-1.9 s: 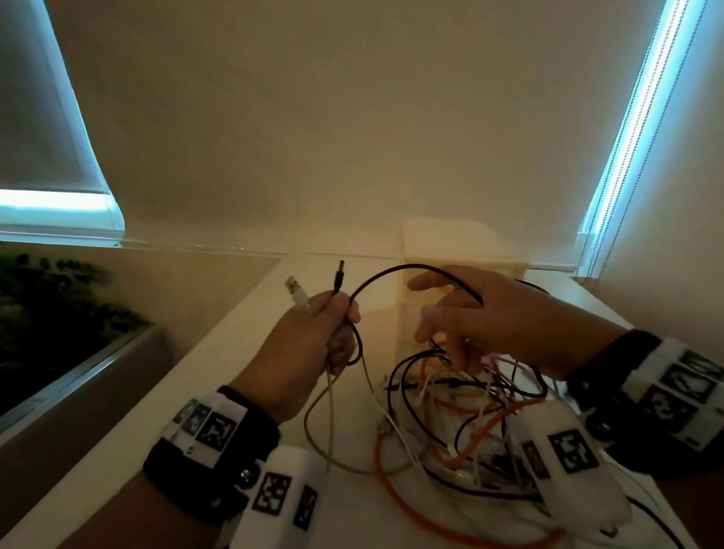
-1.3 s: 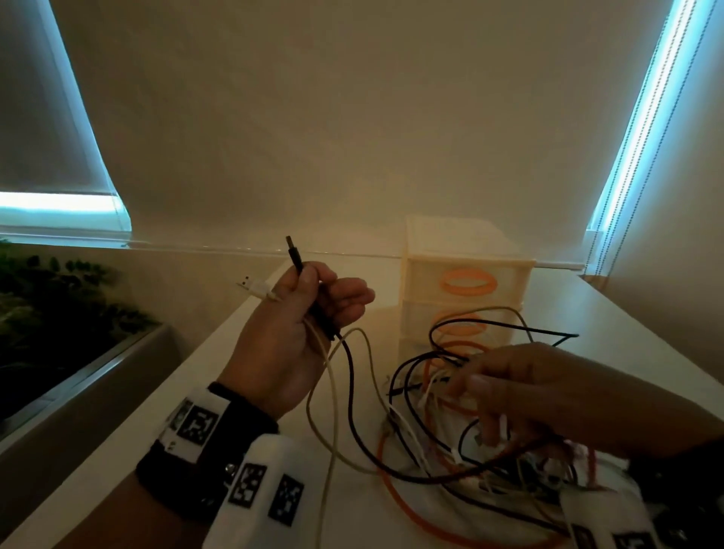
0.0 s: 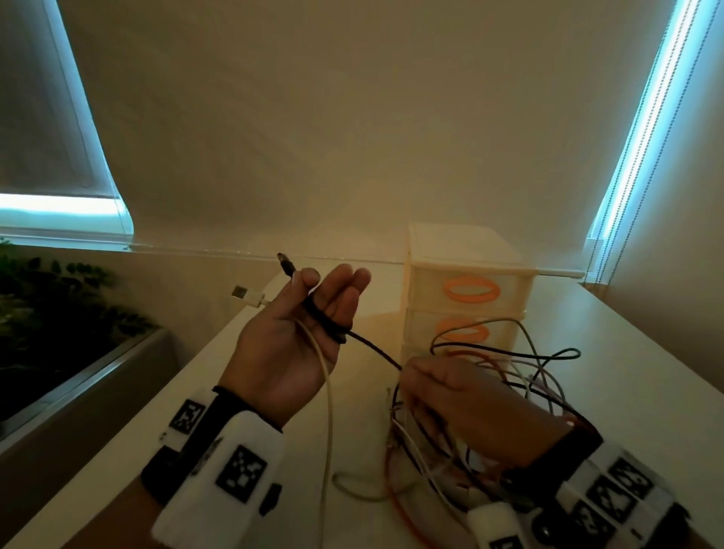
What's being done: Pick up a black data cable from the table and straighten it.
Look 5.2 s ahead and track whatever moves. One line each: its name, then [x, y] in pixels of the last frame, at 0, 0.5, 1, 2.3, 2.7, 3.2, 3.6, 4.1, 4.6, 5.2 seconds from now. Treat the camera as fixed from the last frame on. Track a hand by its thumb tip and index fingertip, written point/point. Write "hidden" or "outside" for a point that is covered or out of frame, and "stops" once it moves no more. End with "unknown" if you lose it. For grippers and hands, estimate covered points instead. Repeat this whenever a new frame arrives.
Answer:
black data cable: [368, 344] [422, 340] [380, 380] [390, 361] [386, 372] [415, 357] [383, 372] [368, 367] [410, 354] [380, 370]
beige USB cable: [329, 408] [379, 433] [362, 416] [355, 422] [349, 433] [363, 428] [358, 421] [336, 421] [356, 445] [370, 425]
left hand: [308, 273]/[323, 283] [400, 335]/[405, 365] [345, 291]/[357, 319] [351, 303]/[383, 289] [361, 305]/[381, 285] [391, 337]/[396, 347] [394, 334]/[393, 347] [332, 296]/[339, 293] [390, 326]/[383, 359] [385, 318]/[379, 359]
right hand: [400, 372]/[407, 409] [446, 322]/[441, 338] [401, 397]/[379, 401] [417, 342]/[424, 408] [406, 358]/[409, 417] [426, 339]/[430, 374] [419, 338]/[406, 366] [414, 373]/[403, 400] [424, 336]/[424, 368] [411, 358]/[407, 370]

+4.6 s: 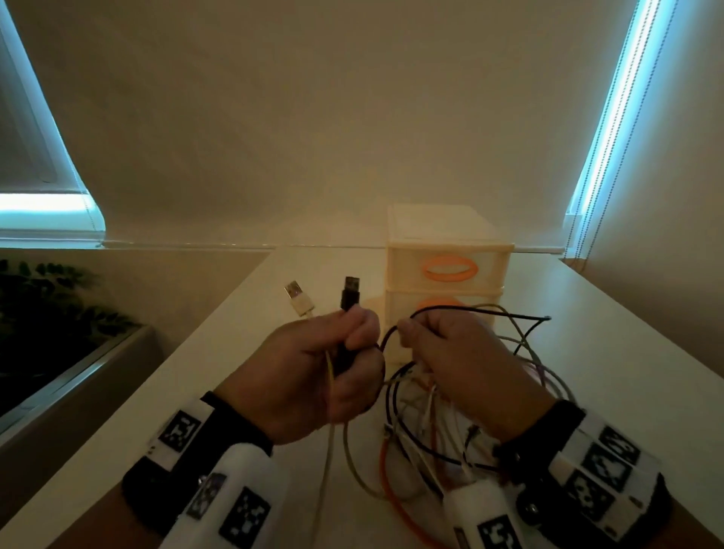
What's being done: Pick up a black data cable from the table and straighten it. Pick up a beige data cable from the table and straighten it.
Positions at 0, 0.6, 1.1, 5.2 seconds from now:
black data cable: [386, 336] [355, 354] [344, 360] hidden
beige USB cable: [331, 430] [347, 409] [326, 408] hidden
left hand: [363, 309]/[356, 342] [358, 301]/[354, 343] [293, 276]/[298, 299] unknown
right hand: [401, 317]/[402, 350] [387, 340]/[383, 352] [367, 368]/[365, 390] unknown

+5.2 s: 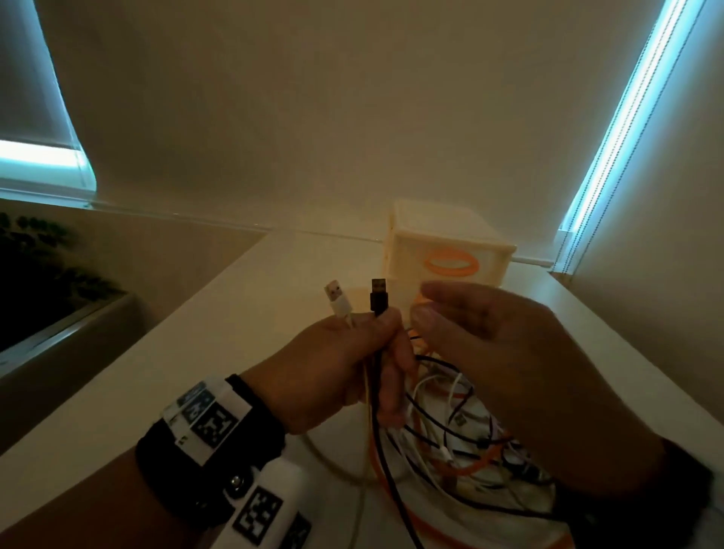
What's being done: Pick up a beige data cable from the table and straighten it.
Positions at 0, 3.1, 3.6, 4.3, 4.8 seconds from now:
black data cable: hidden hidden [351, 506] [358, 498] [341, 465]
beige USB cable: hidden hidden [327, 516] [334, 500] [336, 476]
tangled bunch of cables: [458, 430] [458, 430] [453, 425] [472, 415] [431, 426]

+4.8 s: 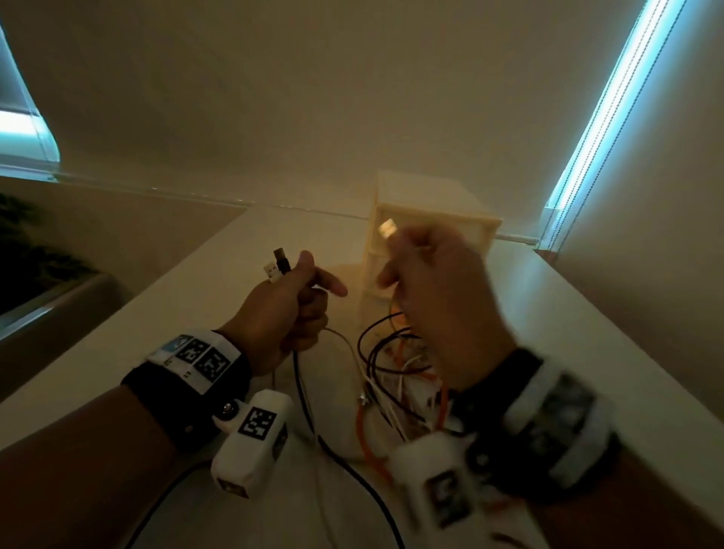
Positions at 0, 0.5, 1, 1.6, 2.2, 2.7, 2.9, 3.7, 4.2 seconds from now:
black data cable: [319, 441] [333, 418] [311, 417] [297, 412] [331, 410] [314, 407] [291, 395] [293, 404] [314, 401]
beige USB cable: [315, 453] [330, 399] [313, 428] [313, 412] [351, 405] [339, 408] [311, 390] [322, 405] [337, 408]
thin light beige data cable: [391, 235] [348, 288] [356, 294] [363, 307] [350, 315] [352, 331] [342, 306] [377, 317] [344, 314]
tangled bunch of cables: [413, 379] [413, 379] [413, 379] [413, 379] [413, 379] [413, 379] [413, 379] [443, 375] [407, 399]
left hand: [312, 249]/[343, 292] [328, 249]/[342, 285] [320, 242]/[335, 276] [304, 230]/[298, 257] [335, 254]/[355, 283] [307, 242]/[313, 260] [268, 216]/[268, 226] [332, 253]/[323, 276] [317, 247]/[337, 268]
right hand: [392, 230]/[387, 244] [364, 296]/[372, 289] [391, 301]/[378, 320] [416, 294]/[433, 320] [361, 316]/[351, 315] [381, 343]/[374, 367] [393, 339]/[394, 355] [426, 294]/[425, 325] [369, 324]/[362, 334]

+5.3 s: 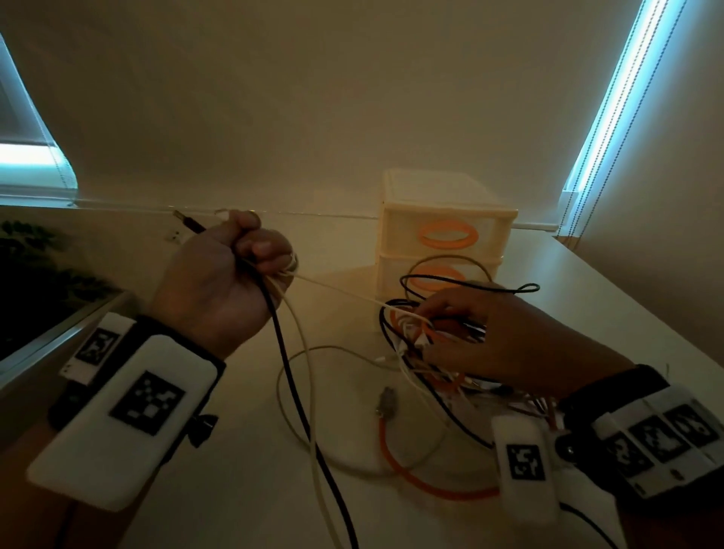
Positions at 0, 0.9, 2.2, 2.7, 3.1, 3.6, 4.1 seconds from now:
black data cable: [295, 396] [305, 410] [289, 411] [280, 402] [281, 405] [275, 401] [269, 395]
beige USB cable: [312, 396] [321, 404] [295, 393] [289, 384] [293, 387] [286, 384] [279, 383]
thin light beige data cable: [345, 291] [357, 293] [328, 310] [332, 285] [341, 277] [361, 274] [352, 290]
tangled bunch of cables: [452, 374] [443, 351] [422, 424] [445, 362] [446, 335] [466, 360] [485, 381]
left hand: [261, 226]/[246, 222] [285, 247]/[275, 246] [243, 229]/[231, 230] [241, 240]/[230, 238] [246, 240]/[244, 246] [238, 240]/[235, 245] [234, 236]/[235, 242]
right hand: [416, 348]/[409, 320] [435, 290]/[428, 282] [402, 376]/[420, 384] [443, 311]/[435, 312] [456, 264]/[457, 243] [482, 273]/[455, 229] [450, 285]/[450, 306]

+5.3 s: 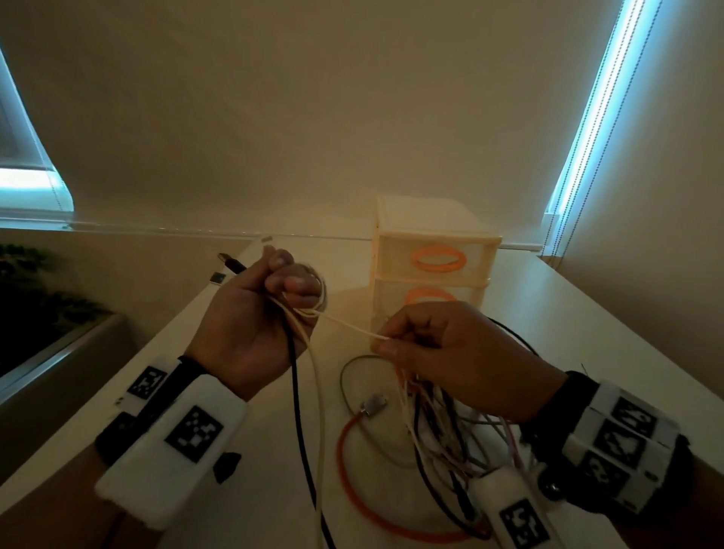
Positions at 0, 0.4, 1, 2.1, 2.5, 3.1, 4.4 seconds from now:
black data cable: [299, 424] [302, 434] [293, 423] [284, 419] [284, 419] [257, 415] [268, 432]
beige USB cable: [321, 419] [325, 422] [322, 417] [308, 413] [311, 413] [272, 403] [283, 419]
thin light beige data cable: [345, 325] [363, 319] [364, 297] [369, 295] [373, 293] [345, 306] [327, 331]
tangled bunch of cables: [447, 430] [460, 413] [457, 372] [451, 363] [451, 385] [454, 398] [442, 373]
left hand: [283, 252]/[280, 267] [283, 252]/[283, 272] [270, 244]/[268, 265] [263, 253]/[266, 273] [264, 250]/[268, 272] [224, 243]/[221, 258] [249, 259]/[253, 277]
right hand: [383, 345]/[380, 351] [424, 316]/[426, 329] [452, 271]/[439, 246] [463, 274]/[445, 253] [438, 253]/[427, 301] [433, 311]/[444, 331] [454, 296]/[439, 302]

